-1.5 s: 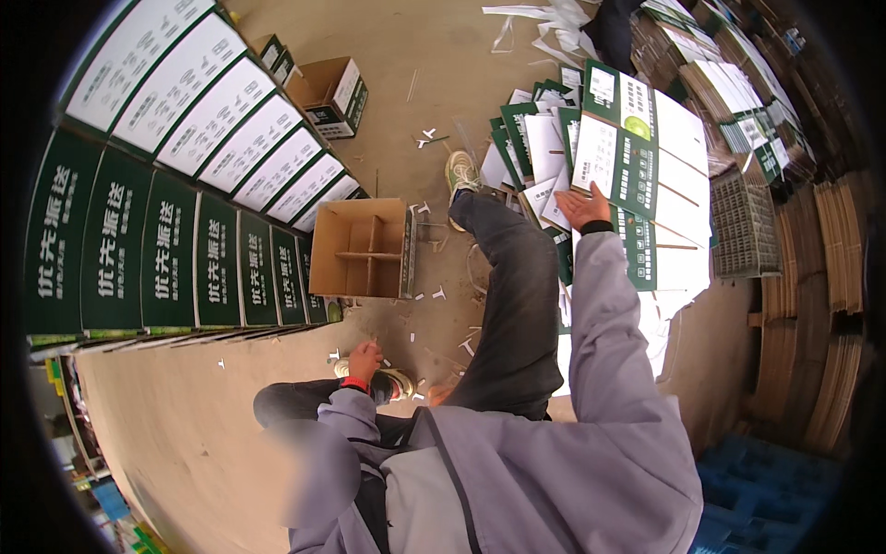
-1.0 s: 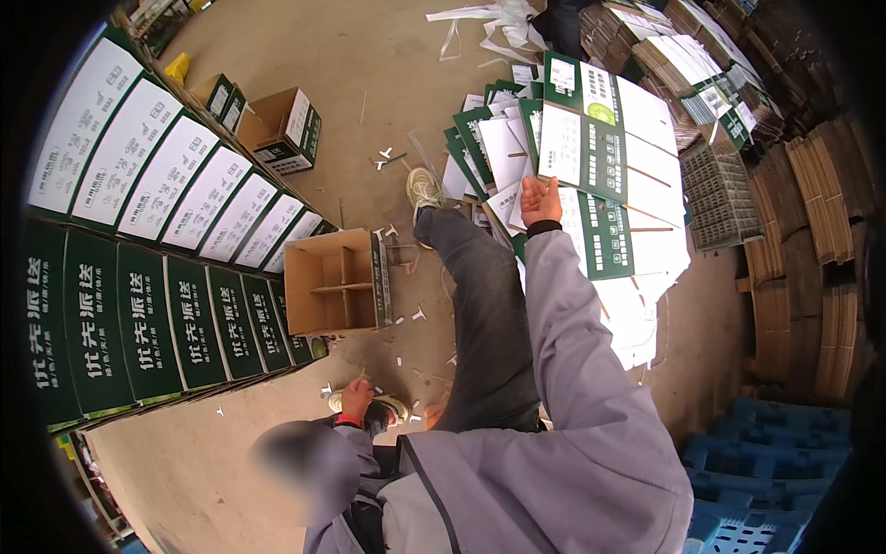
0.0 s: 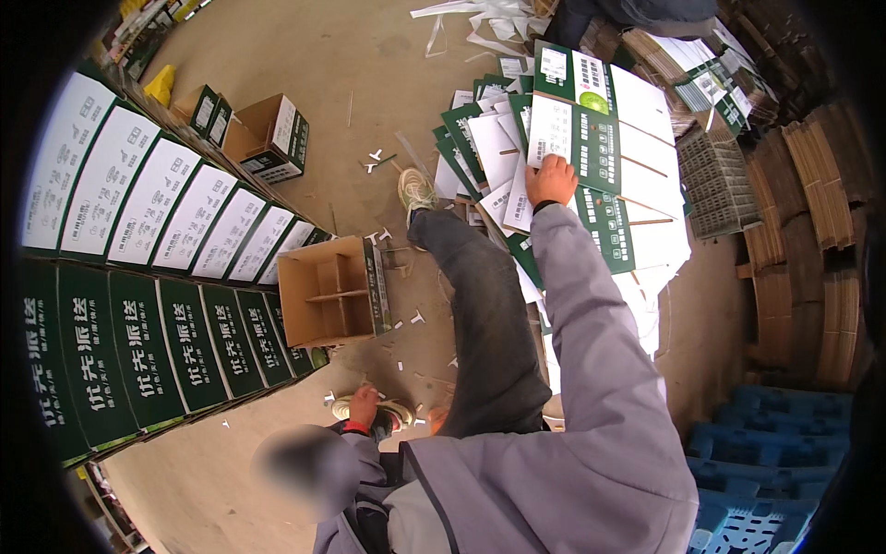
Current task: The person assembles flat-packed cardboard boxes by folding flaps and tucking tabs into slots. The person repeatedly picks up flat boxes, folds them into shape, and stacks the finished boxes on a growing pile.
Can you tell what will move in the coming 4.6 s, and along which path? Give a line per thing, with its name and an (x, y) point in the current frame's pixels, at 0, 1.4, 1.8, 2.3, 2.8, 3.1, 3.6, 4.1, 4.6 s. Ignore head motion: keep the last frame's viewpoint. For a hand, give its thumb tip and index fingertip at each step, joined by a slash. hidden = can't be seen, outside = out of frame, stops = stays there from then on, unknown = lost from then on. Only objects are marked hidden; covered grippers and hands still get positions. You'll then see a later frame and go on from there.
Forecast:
green and white folding cardboard box: (604, 127) (318, 148) (221, 463) (344, 394) (347, 367) (345, 378) (326, 402) stops
left hand: (373, 389)/(376, 391) (304, 361)/(279, 328) (253, 505)/(240, 496) (315, 393)/(309, 393) (329, 372)/(325, 368) (314, 377)/(301, 364) (295, 388)/(282, 378) (307, 399)/(303, 396) (296, 397)/(294, 391)
right hand: (527, 169)/(549, 160) (655, 170)/(639, 149) (445, 254)/(456, 231) (467, 299)/(445, 280) (450, 264)/(449, 244) (428, 263)/(440, 237) (397, 296)/(399, 287) (391, 285)/(395, 277) (387, 264)/(384, 255)

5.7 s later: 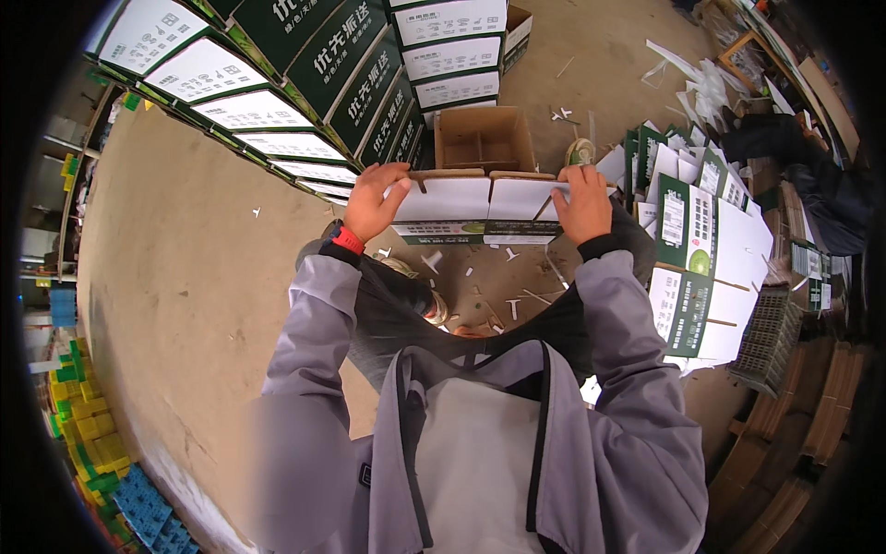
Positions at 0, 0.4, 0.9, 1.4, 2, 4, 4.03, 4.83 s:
green and white folding cardboard box: (482, 206) (484, 212) (491, 219) (488, 225) (492, 242) stops
left hand: (405, 190)/(406, 184) (417, 184)/(413, 183) (421, 205)/(408, 203) (417, 209)/(417, 193) (457, 271)/(435, 258) (428, 267)/(416, 244) (442, 269)/(428, 239) (466, 271)/(474, 243)
right hand: (558, 192)/(564, 178) (555, 215)/(562, 201) (551, 235)/(551, 222) (554, 236)/(564, 236) (522, 273)/(554, 258) (571, 213)/(571, 191) (575, 213)/(576, 191) (527, 285)/(521, 247)

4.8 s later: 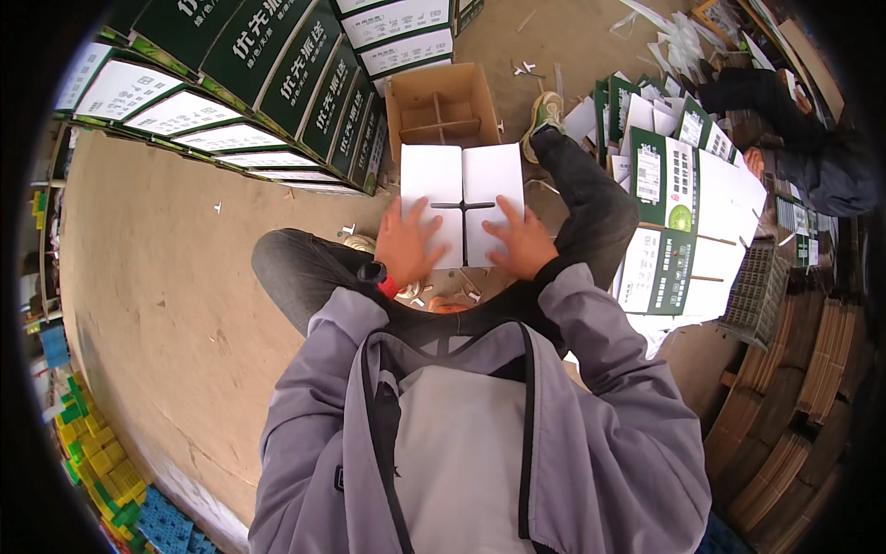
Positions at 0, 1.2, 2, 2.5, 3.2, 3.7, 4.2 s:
green and white folding cardboard box: (462, 206) (466, 206) (445, 217) (466, 171) (451, 199) (461, 224) (458, 236)
left hand: (431, 244)/(437, 213) (476, 213)/(448, 184) (388, 253)/(379, 241) (386, 217)/(404, 220) (408, 240)/(396, 218) (414, 250)/(403, 217) (415, 255)/(402, 231)
right hand: (499, 251)/(488, 212) (470, 197)/(499, 168) (521, 181)/(518, 184) (539, 183)/(518, 179) (493, 199)/(491, 192) (470, 218)/(471, 221) (463, 227)/(466, 231)

